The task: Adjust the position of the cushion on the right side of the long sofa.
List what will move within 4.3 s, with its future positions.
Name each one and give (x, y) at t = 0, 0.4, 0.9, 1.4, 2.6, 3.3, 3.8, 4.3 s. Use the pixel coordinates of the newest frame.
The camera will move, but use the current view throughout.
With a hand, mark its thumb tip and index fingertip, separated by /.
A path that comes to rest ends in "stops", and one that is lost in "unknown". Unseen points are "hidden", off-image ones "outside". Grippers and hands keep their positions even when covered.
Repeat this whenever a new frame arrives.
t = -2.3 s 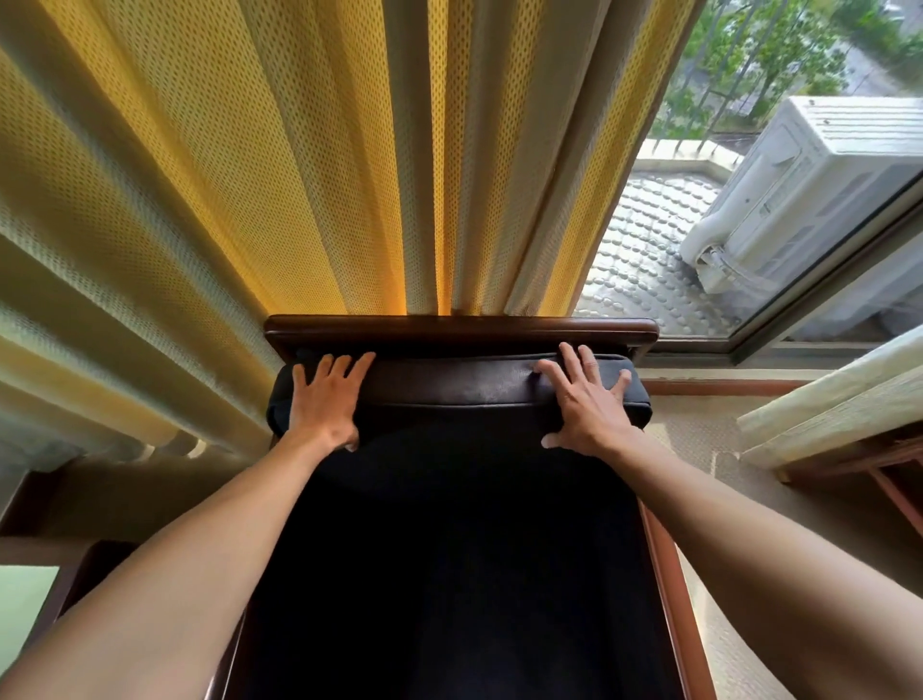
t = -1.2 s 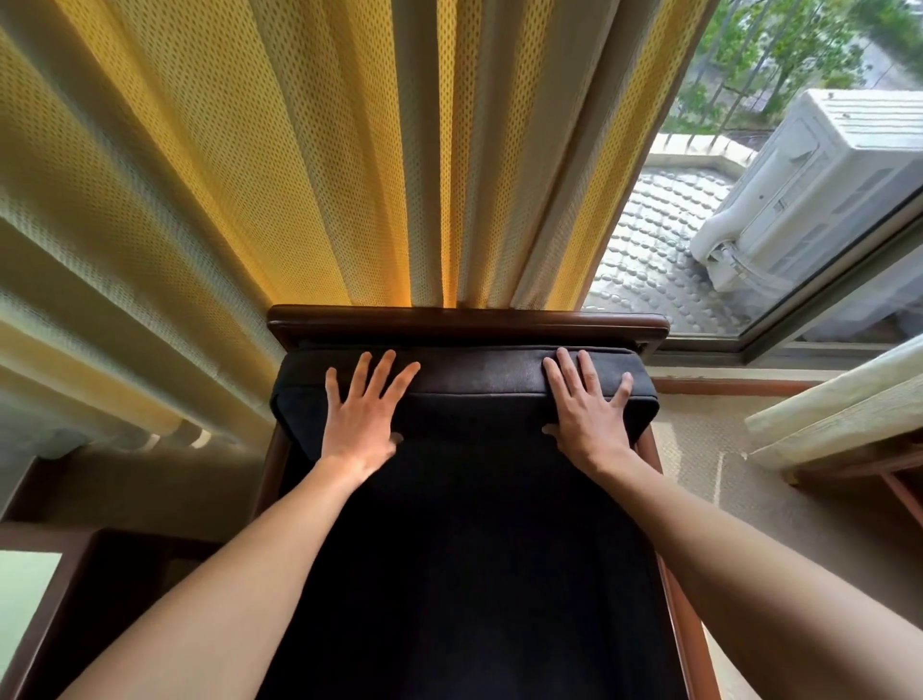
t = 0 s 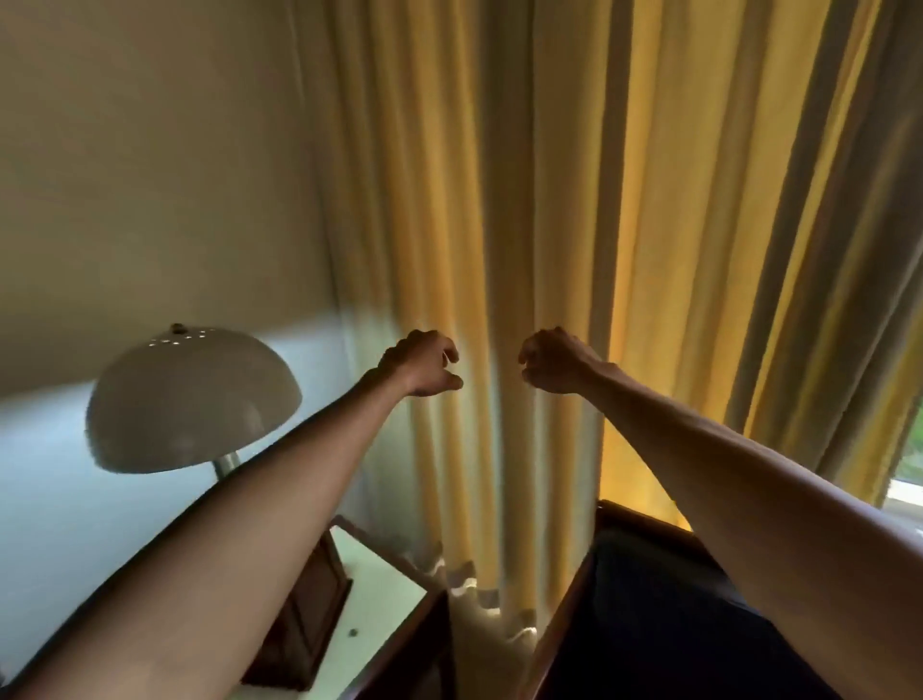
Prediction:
left hand: (466, 382)/(457, 359) outside outside outside outside outside outside outside
right hand: (523, 375)/(515, 370) (71, 428)/(66, 430) outside outside outside outside outside outside

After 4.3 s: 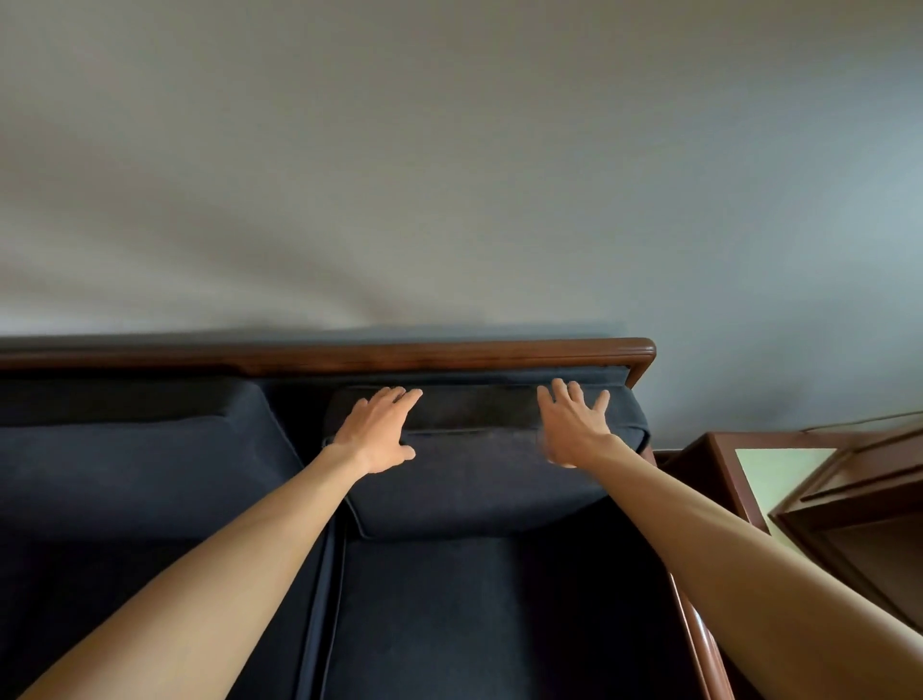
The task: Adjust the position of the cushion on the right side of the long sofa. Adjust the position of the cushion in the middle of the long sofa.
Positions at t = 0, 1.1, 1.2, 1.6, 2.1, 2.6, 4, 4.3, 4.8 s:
dark navy sofa back cushion: (476, 456) (455, 464) (455, 464) (447, 455) (454, 467) (442, 453) (114, 451) stops
left hand: (410, 450)/(415, 386) (276, 521)/(296, 452) (310, 513)/(327, 443) (364, 487)/(378, 387) (359, 470)/(376, 399) (357, 448)/(373, 381) outside/(31, 375) (17, 454)/(50, 372) (27, 448)/(58, 367)
right hand: (550, 450)/(546, 394) (391, 508)/(387, 441) (427, 507)/(416, 438) (534, 477)/(522, 386) (550, 460)/(527, 402) (519, 451)/(524, 377) (153, 458)/(159, 386) (173, 455)/(178, 375) (183, 448)/(184, 366)

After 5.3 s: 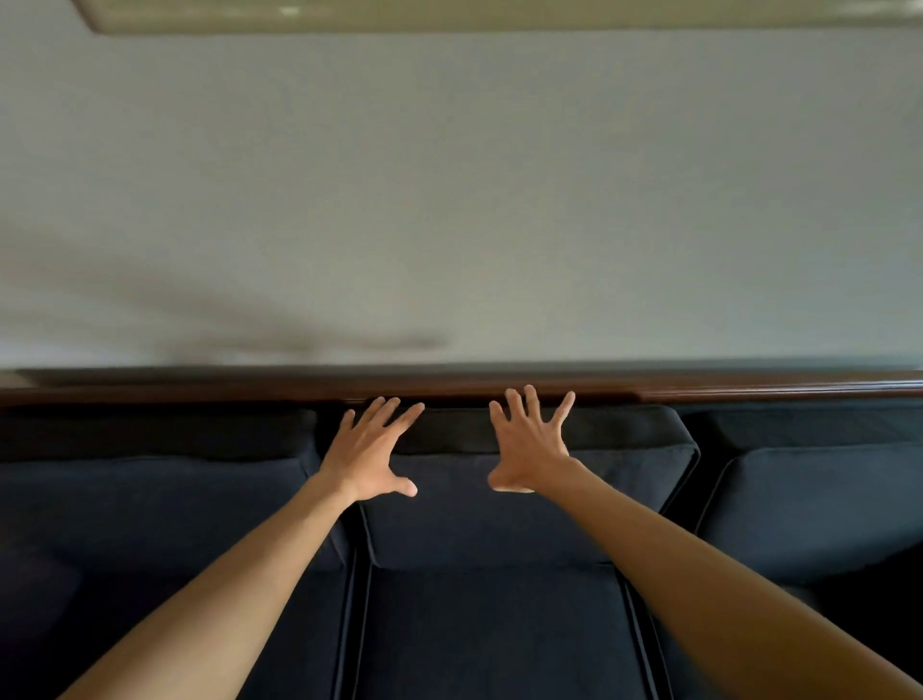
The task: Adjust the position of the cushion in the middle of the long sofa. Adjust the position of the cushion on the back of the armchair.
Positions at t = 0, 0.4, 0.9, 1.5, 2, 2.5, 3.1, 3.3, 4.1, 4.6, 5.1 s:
dark navy sofa back cushion: (162, 488) (162, 488) (172, 495) (181, 491) (197, 493) (197, 493) hidden hidden hidden hidden hidden
left hand: (416, 487)/(419, 399) (133, 498)/(163, 404) (34, 497)/(78, 424) (42, 499)/(77, 406) (14, 481)/(32, 429) outside unknown
right hand: (493, 476)/(496, 399) (239, 486)/(256, 407) (245, 497)/(247, 416) (246, 482)/(243, 415) (159, 473)/(177, 439) outside unknown

